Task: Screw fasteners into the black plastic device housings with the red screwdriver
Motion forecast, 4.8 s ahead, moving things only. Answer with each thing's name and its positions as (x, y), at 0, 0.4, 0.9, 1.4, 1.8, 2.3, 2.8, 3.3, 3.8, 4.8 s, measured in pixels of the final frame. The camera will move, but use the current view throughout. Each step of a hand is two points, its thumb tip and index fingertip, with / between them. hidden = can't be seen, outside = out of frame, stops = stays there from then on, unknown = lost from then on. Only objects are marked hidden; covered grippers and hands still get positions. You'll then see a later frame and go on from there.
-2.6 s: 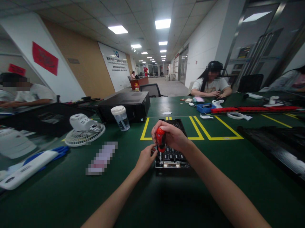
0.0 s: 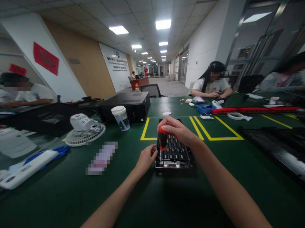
right hand: (162, 127)/(163, 128) (162, 127)/(164, 128) (161, 128)/(165, 129) (160, 127)/(164, 129) (160, 126)/(165, 128) (159, 127)/(165, 131) (159, 127)/(166, 131) (158, 128)/(165, 132) (158, 128)/(164, 126) (161, 127)/(157, 134)

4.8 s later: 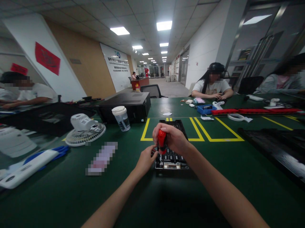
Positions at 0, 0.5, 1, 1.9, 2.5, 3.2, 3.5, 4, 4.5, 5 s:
right hand: (162, 128)/(158, 135) (161, 130)/(158, 135) (161, 129)/(158, 132) (162, 129)/(160, 132) (163, 130)/(160, 132) (163, 130)/(163, 131) (164, 131)/(164, 131) (162, 132)/(163, 131) (162, 133)/(164, 133) (163, 134)/(165, 134)

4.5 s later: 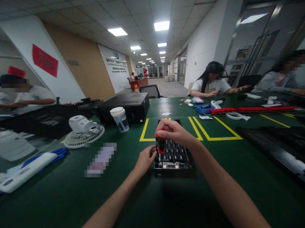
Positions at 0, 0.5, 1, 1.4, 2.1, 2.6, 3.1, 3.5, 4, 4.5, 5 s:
left hand: (156, 152)/(158, 147) (156, 152)/(158, 148) (157, 152)/(158, 147) (157, 152)/(158, 147) (157, 152)/(159, 148) (157, 152)/(159, 148) (157, 152)/(159, 148) (157, 152)/(158, 147) (157, 152)/(158, 149) (157, 152)/(158, 149) (156, 152)/(155, 154)
right hand: (158, 134)/(160, 133) (158, 134)/(161, 134) (158, 133)/(162, 134) (158, 132)/(163, 133) (158, 132)/(165, 132) (157, 130)/(166, 131) (157, 133)/(164, 130) (158, 131)/(159, 129) (163, 129)/(159, 137) (161, 130)/(157, 135) (155, 132)/(153, 137)

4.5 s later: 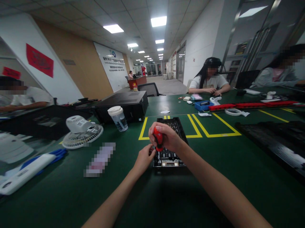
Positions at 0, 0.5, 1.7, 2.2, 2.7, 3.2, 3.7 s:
red and black screwdriver: (158, 140) (154, 143) (154, 140) (182, 125) (217, 163) (205, 151) (180, 127)
black housing with ribbed interior: (172, 149) (172, 149) (172, 149) (172, 149) (167, 146) (160, 136) (152, 118)
left hand: (155, 150)/(156, 148) (154, 151)/(154, 152) (154, 151)/(156, 149) (153, 151)/(155, 145) (153, 151)/(154, 145) (156, 153)/(159, 145) (161, 163)/(164, 155)
right hand: (157, 128)/(153, 134) (151, 131)/(149, 136) (151, 128)/(149, 133) (170, 118)/(175, 120) (190, 168)/(184, 162) (182, 154)/(182, 153) (164, 128)/(167, 127)

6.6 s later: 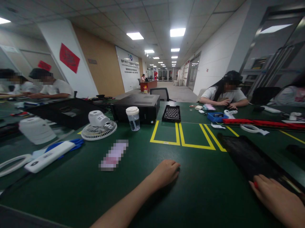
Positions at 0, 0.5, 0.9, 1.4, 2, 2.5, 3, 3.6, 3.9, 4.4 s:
red and black screwdriver: (260, 187) (233, 194) (187, 165) (179, 151) (189, 165) (187, 162) (187, 158) (194, 147) (196, 151) (193, 154)
black housing with flat interior: (255, 165) (218, 162) (202, 162) (195, 168) (196, 166) (195, 165) (197, 164) (203, 164) stops
left hand: (180, 172)/(181, 166) (181, 172)/(183, 166) (175, 165)/(174, 160) (163, 155)/(166, 153) (162, 148)/(166, 146) (163, 146)/(161, 140) (163, 146)/(165, 140) (172, 145)/(171, 139) (185, 159)/(181, 153) (183, 161)/(183, 157)
right hand: (247, 185)/(251, 187) (206, 180)/(206, 182) (182, 167)/(179, 166) (175, 156)/(172, 151) (186, 170)/(182, 165) (179, 165)/(180, 164) (184, 160)/(184, 160) (186, 150)/(186, 151) (186, 156)/(186, 156) (183, 159)/(184, 159)

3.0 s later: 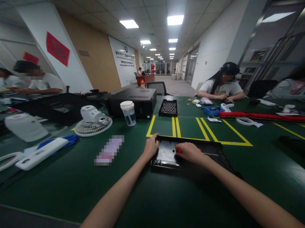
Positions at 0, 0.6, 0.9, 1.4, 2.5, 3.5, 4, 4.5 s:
red and black screwdriver: (181, 151) (187, 140) (188, 144) (185, 147) (237, 145) (234, 148) (234, 153) (224, 146)
small black screw: hidden hidden (175, 148) (174, 151) (182, 158) (183, 158) (184, 159) (184, 156)
left hand: (157, 140)/(160, 134) (165, 139)/(165, 133) (177, 153)/(174, 147) (175, 154)/(175, 150) (181, 160)/(182, 157) (182, 160)/(182, 158) (183, 162)/(182, 160) (167, 145)/(169, 147)
right hand: (178, 153)/(178, 153) (179, 143)/(179, 144) (178, 149)/(178, 149) (175, 152)/(177, 152) (285, 122)/(272, 138) (290, 127)/(272, 143) (297, 140)/(276, 156) (267, 122)/(253, 140)

